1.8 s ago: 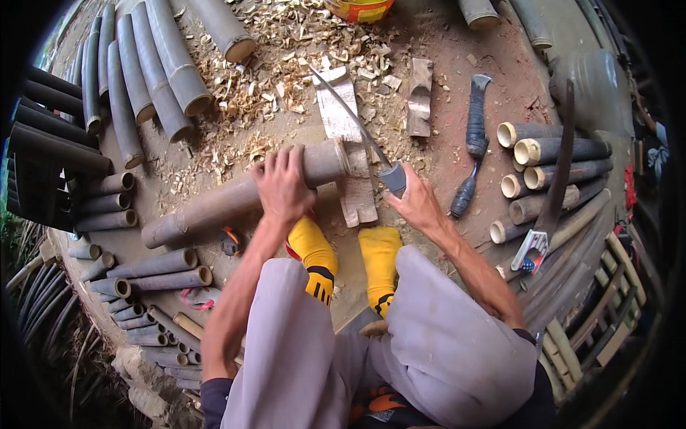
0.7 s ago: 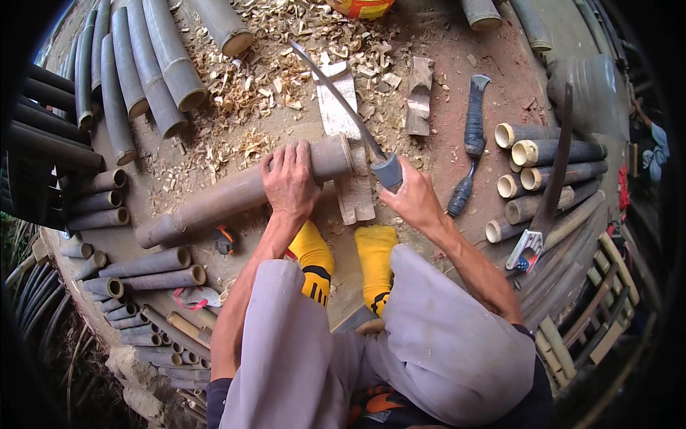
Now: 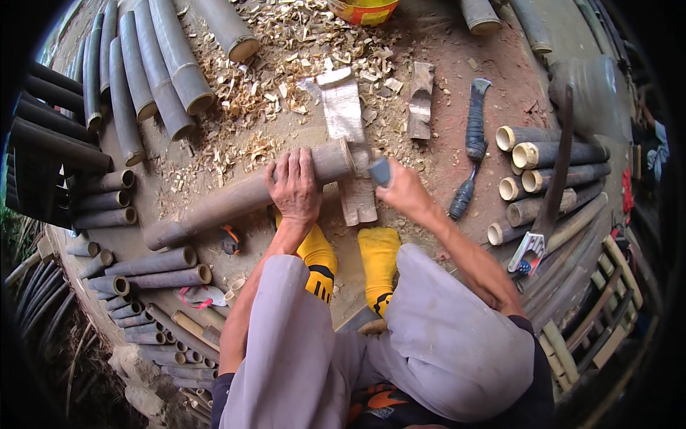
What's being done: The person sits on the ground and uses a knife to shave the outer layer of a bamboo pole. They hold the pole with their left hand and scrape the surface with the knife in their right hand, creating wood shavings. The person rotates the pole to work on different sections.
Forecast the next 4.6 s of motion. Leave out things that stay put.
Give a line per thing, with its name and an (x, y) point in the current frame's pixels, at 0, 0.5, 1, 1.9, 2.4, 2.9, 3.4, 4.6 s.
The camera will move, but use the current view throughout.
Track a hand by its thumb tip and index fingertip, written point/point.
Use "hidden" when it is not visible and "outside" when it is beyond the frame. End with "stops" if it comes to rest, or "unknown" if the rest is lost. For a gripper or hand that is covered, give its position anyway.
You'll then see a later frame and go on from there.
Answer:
brown bamboo pole: (249, 194) (247, 198) (245, 196) (251, 190) (242, 185) (211, 54) (202, 33) (202, 33)
long knife with grey handle: (358, 148) (343, 143) (435, 141) (439, 145) (440, 145) (441, 144) (433, 152) (433, 152)
long pale notched wooden block: (347, 142) (347, 142) (347, 142) (347, 142) (347, 142) (347, 142) (347, 142) (320, 108)
left hand: (310, 173)/(307, 148) (307, 176)/(302, 151) (280, 209)/(258, 191) (222, 204)/(236, 192) (238, 204)/(234, 190) (156, 78)/(149, 76) (280, 228)/(271, 218) (274, 236)/(268, 227)
right hand: (378, 187)/(383, 168) (380, 197)/(380, 176) (424, 193)/(435, 185) (427, 199)/(446, 181) (427, 198)/(446, 180) (427, 197)/(447, 180) (387, 205)/(405, 174) (345, 167)/(350, 127)

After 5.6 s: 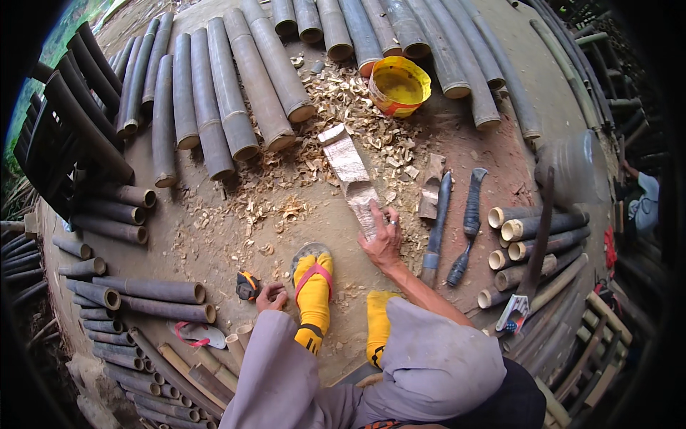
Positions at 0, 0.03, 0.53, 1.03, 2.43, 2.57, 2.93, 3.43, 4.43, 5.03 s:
long pale notched wooden block: (354, 183) (353, 183) (351, 183) (353, 181) (332, 218) (338, 205) (317, 221) (216, 292) (201, 368) (193, 377)
short brown notched wooden block: (431, 187) (431, 187) (431, 187) (431, 187) (431, 187) (431, 187) (431, 187) (431, 179) (355, 197) (366, 212)
left hand: (284, 293)/(280, 285) (284, 292)/(280, 284) (282, 293)/(277, 285) (280, 293)/(276, 286) (282, 289)/(277, 283) (283, 290)/(277, 285) (286, 280)/(281, 272) (211, 289)/(215, 281) (195, 366)/(193, 367) (197, 310)/(175, 316)
right hand: (363, 234)/(373, 203) (363, 234)/(374, 203) (361, 234)/(372, 203) (360, 235)/(371, 204) (378, 231)/(361, 210) (383, 211)/(362, 191) (367, 248)/(356, 217) (412, 210)/(419, 189) (390, 209)/(373, 196) (400, 229)/(386, 216)

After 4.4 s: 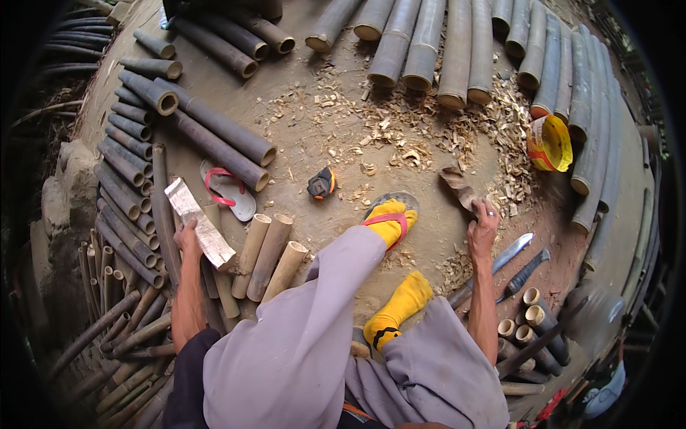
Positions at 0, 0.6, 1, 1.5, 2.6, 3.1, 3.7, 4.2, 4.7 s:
long knife with grey handle: (495, 265) (495, 265) (495, 265) (495, 265) (497, 264) (494, 252) stops
long pale notched wooden block: (199, 223) (188, 226) (188, 226) (187, 221) (438, 222) (440, 223) (433, 226) stops
short brown notched wooden block: (463, 191) (463, 209) (461, 213) (458, 212) (455, 193) stops
dark purplish bamboo pole: (211, 145) (211, 145) (211, 145) (211, 145) (211, 145) (211, 145) (219, 136) (209, 151) (247, 186)
left hand: (194, 218)/(190, 216) (249, 170)/(219, 160) (257, 156)/(225, 156) (202, 233)/(178, 235) (385, 231)/(398, 203) (375, 226)/(384, 199) (270, 172)/(252, 171) (268, 182)/(272, 181) (377, 235)/(383, 234)
right hand: (478, 222)/(476, 202) (471, 243)/(471, 225) (471, 246)/(473, 228) (465, 242)/(469, 224) (464, 271)/(481, 269) (454, 268)/(476, 264) (464, 267)/(484, 263) (467, 269)/(486, 264) (473, 270)/(489, 265)

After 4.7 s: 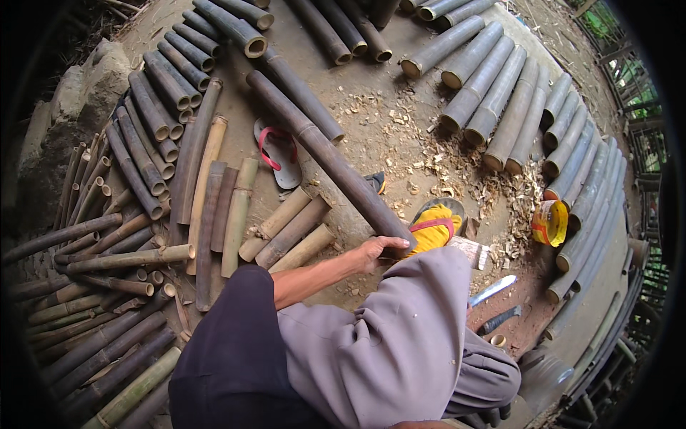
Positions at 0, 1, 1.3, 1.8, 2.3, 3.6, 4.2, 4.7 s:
long knife with grey handle: (482, 295) (540, 354) (564, 378) (517, 313) (472, 270) (481, 266) (464, 272) (469, 268)
dark purplish bamboo pole: (327, 157) (317, 165) (318, 161) (376, 68) (423, 144) (397, 161) (394, 174) (394, 160)
left hand: (406, 243)/(408, 245) (357, 188)/(352, 190) (347, 176)/(343, 178) (408, 65)/(406, 59) (461, 118)/(457, 105) (420, 164)/(404, 125) (437, 158)/(433, 129) (455, 156)/(454, 123)
right hand: (457, 304)/(471, 305) (521, 370)/(527, 369) (542, 381)/(553, 381) (488, 344)/(504, 342) (442, 306)/(457, 302) (456, 290)/(471, 288) (434, 301)/(449, 300) (433, 296)/(445, 296)

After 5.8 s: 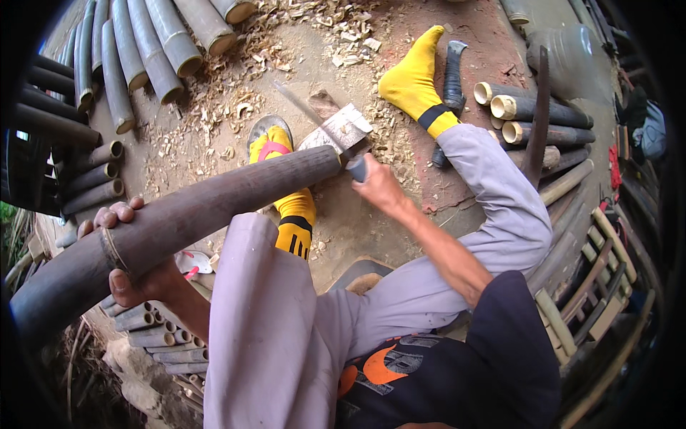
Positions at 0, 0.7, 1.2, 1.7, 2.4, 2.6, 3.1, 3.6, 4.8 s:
long knife with grey handle: (326, 133) (329, 103) (342, 95) (324, 121) (331, 126) (330, 127) (354, 88) (341, 92) (337, 119)
dark purplish bamboo pole: (155, 233) (155, 235) (158, 235) (165, 231) (135, 238) (141, 250) (156, 243) (156, 235) (137, 248)
left hand: (118, 282)/(87, 219) (101, 278)/(88, 231) (106, 284)/(86, 228) (117, 290)/(89, 224) (98, 268)/(86, 225) (105, 282)/(94, 236) (107, 286)/(95, 239) (99, 281)/(86, 230) (100, 267)/(97, 239)
right hand: (353, 181)/(359, 168) (350, 180)/(364, 159) (349, 177)/(361, 158) (354, 181)/(361, 165) (352, 179)/(359, 156) (355, 177)/(362, 156) (353, 173)/(370, 146) (350, 177)/(366, 160) (361, 173)/(367, 156)

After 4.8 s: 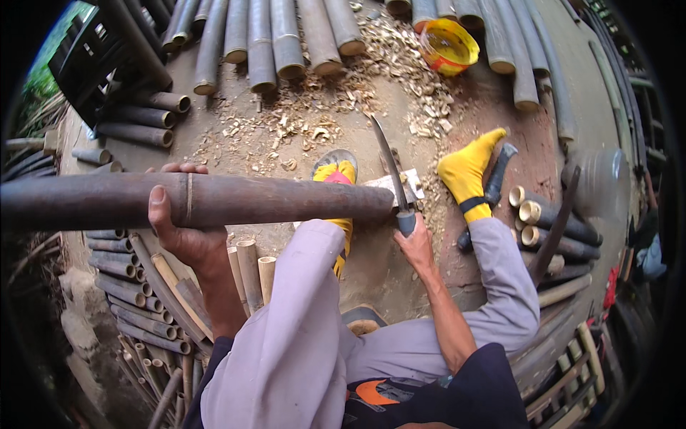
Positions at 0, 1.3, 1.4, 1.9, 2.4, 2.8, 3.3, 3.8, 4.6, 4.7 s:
long knife with grey handle: (394, 177) (374, 182) (375, 184) (384, 175) (400, 156) (392, 164) (409, 157) (418, 162) (395, 175) (390, 174)
dark purplish bamboo pole: (198, 201) (226, 200) (222, 191) (216, 212) (223, 212) (216, 209) (217, 218) (217, 214) (199, 145) (187, 148)
left hand: (155, 195)/(157, 169) (147, 210)/(150, 151) (136, 194)/(144, 147) (135, 233)/(132, 171) (142, 265)/(133, 177) (122, 223)/(123, 170) (135, 260)/(125, 188) (122, 242)/(121, 186) (263, 164)/(252, 149) (243, 155)/(241, 145)

